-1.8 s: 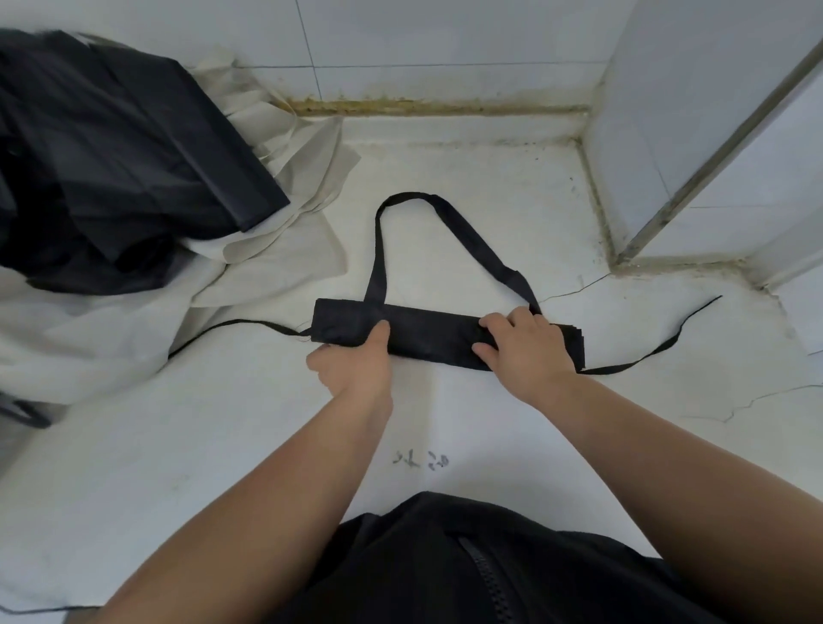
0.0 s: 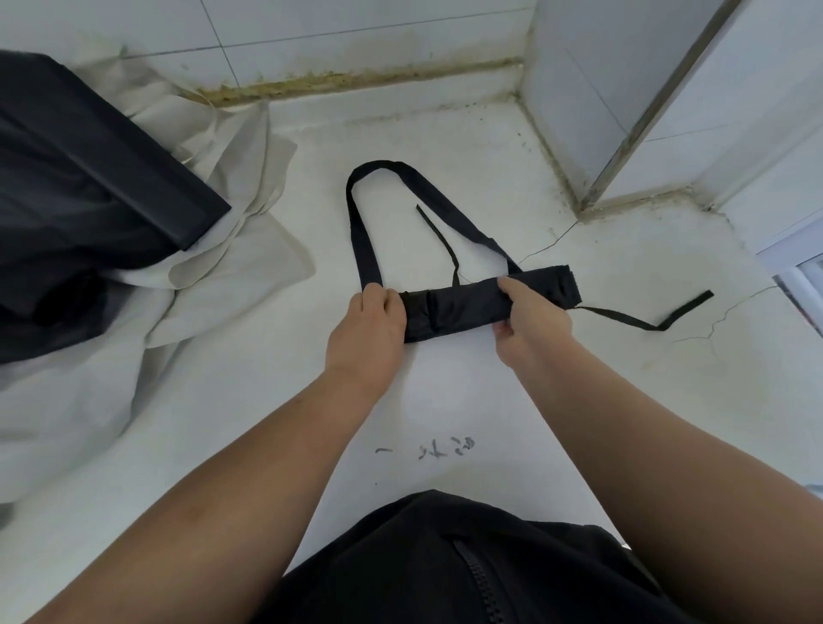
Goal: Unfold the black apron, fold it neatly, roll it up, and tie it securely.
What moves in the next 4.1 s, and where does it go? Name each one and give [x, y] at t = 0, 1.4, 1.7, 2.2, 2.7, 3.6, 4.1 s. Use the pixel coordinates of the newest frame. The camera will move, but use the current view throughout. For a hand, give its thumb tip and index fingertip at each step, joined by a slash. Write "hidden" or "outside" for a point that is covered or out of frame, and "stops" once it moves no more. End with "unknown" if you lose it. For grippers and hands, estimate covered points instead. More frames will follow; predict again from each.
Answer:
black apron with yellow logo: [457, 309] [445, 325] [445, 338] [436, 341] [433, 342] [439, 358] [437, 354]
left hand: [368, 330]/[385, 290] [442, 337]/[406, 289] [426, 360]/[422, 359] [397, 315]/[413, 319] [373, 302]/[395, 314] [425, 315]/[430, 335] [432, 311]/[440, 326]
right hand: [492, 282]/[505, 292] [471, 326]/[458, 283] [455, 333]/[438, 325] [462, 304]/[495, 332] [451, 303]/[483, 329] [429, 326]/[438, 344] [425, 335]/[437, 347]

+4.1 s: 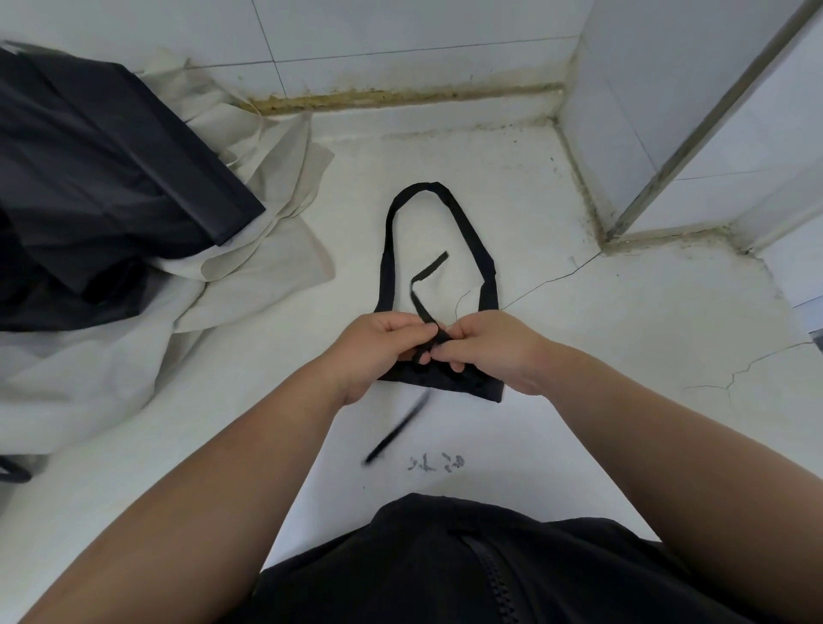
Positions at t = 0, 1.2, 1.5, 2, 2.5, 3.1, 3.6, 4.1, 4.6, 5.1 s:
black apron with yellow logo: [438, 371] [437, 348] [437, 347] [427, 345] [413, 347] [415, 344] [410, 321] [407, 300] [404, 296] [407, 310]
left hand: [438, 328]/[445, 344] [383, 333]/[383, 348] [383, 333]/[383, 351] [350, 317]/[361, 342] [333, 332]/[308, 313] [339, 371]/[341, 336] [344, 320]/[339, 352] [374, 304]/[337, 315] [372, 279]/[331, 297] [396, 305]/[334, 296]
right hand: [429, 350]/[439, 364] [506, 341]/[499, 344] [507, 338]/[488, 331] [481, 370]/[480, 334] [484, 356]/[480, 327] [478, 353]/[482, 340] [463, 319]/[489, 322] [456, 295]/[488, 320] [440, 292]/[470, 309] [436, 303]/[468, 314]

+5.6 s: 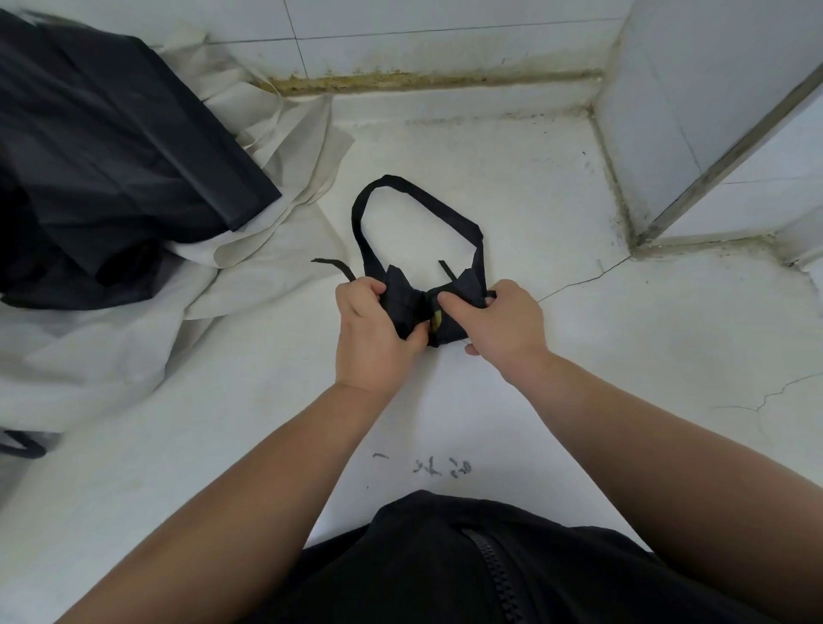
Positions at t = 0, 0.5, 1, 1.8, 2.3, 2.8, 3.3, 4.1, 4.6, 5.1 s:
black apron with yellow logo: [427, 313] [433, 317] [431, 306] [434, 317] [438, 321] [435, 336] [429, 326] [425, 334] [426, 336] [423, 330]
left hand: [423, 321]/[376, 288] [417, 349]/[412, 295] [428, 319]/[413, 284] [414, 299]/[395, 256] [424, 300]/[328, 236] [424, 298]/[440, 289] [400, 293]/[409, 289] [405, 292]/[419, 300] [421, 299]/[436, 301] [411, 313]/[419, 313]
right hand: [440, 291]/[477, 306] [439, 305]/[467, 300] [443, 287]/[457, 299] [429, 326]/[454, 316] [414, 328]/[441, 329] [459, 306]/[447, 293] [423, 274]/[449, 289] [432, 287]/[424, 312] [420, 303]/[408, 297] [438, 302]/[448, 287]

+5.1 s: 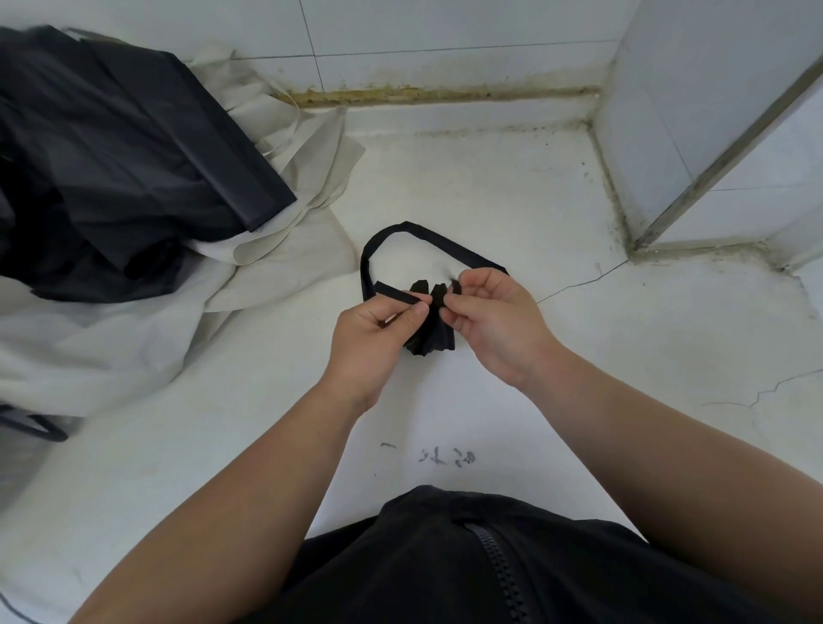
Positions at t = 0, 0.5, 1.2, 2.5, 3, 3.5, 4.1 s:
black apron with yellow logo: [431, 323] [426, 325] [421, 327] [419, 309] [416, 310] [418, 321] [416, 343]
left hand: [419, 308]/[427, 307] [379, 309]/[401, 310] [361, 300]/[387, 309] [388, 297]/[407, 288] [366, 298]/[389, 300] [375, 281]/[390, 288] [408, 290]/[410, 289]
right hand: [445, 297]/[455, 283] [461, 299]/[462, 301] [454, 288]/[472, 289] [425, 290]/[419, 313] [443, 287]/[451, 307] [446, 275]/[447, 298] [424, 299]/[424, 315]

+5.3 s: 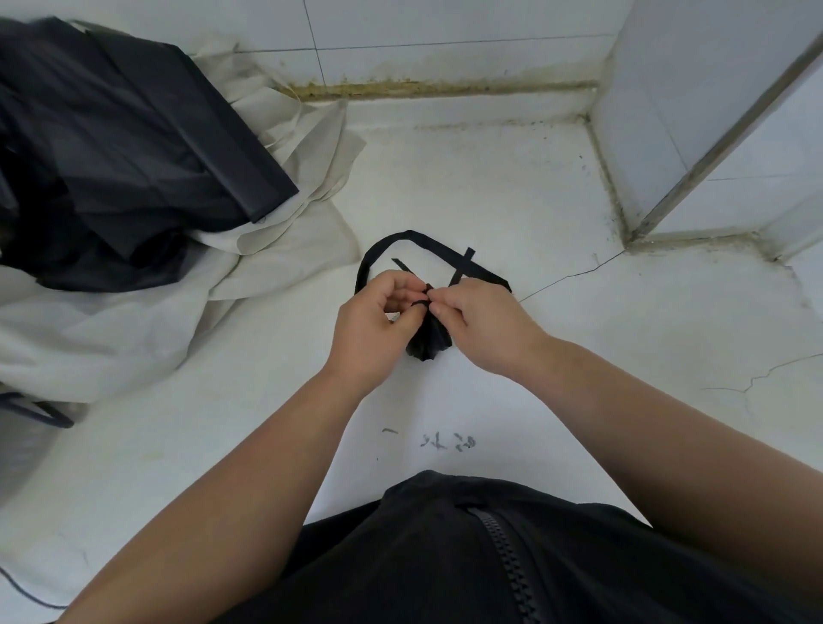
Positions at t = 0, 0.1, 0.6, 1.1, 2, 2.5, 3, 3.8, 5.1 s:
black apron with yellow logo: [430, 333] [430, 334] [429, 334] [421, 326] [441, 259] [510, 332] outside hidden hidden
left hand: [420, 305]/[428, 287] [422, 304]/[430, 287] [417, 306]/[421, 304] [386, 319]/[396, 323] [457, 273]/[426, 227] [608, 314]/[545, 205] outside unknown
right hand: [431, 299]/[433, 314] [431, 300]/[429, 307] [438, 312]/[440, 312] [476, 299]/[453, 291] [486, 315]/[503, 252] [691, 233]/[691, 244] outside unknown

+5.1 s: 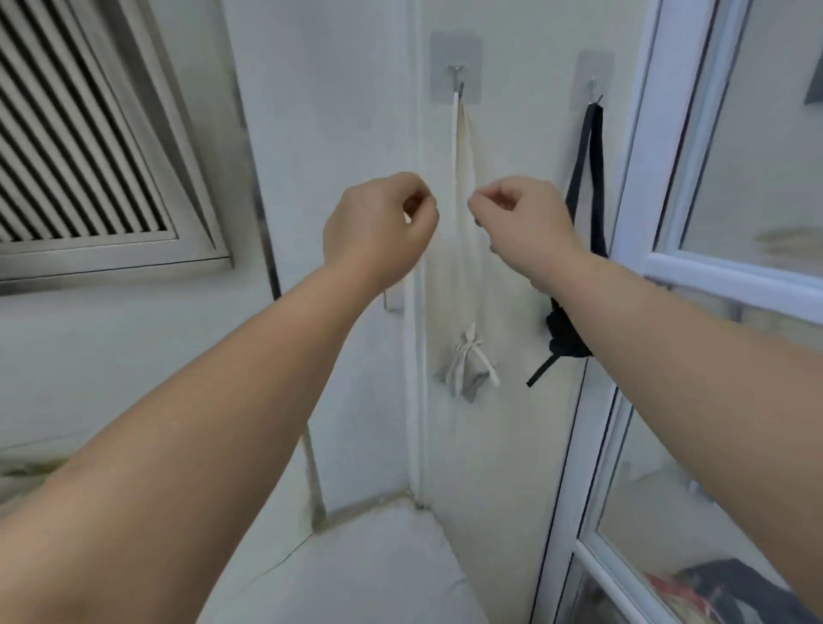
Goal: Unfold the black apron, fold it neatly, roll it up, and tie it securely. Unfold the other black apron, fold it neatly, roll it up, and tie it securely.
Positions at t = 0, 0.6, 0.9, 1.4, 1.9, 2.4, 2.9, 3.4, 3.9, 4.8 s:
left hand: [423, 194]/[430, 206] outside outside outside outside outside outside outside outside outside
right hand: [474, 194]/[464, 198] outside outside outside outside outside outside outside outside outside

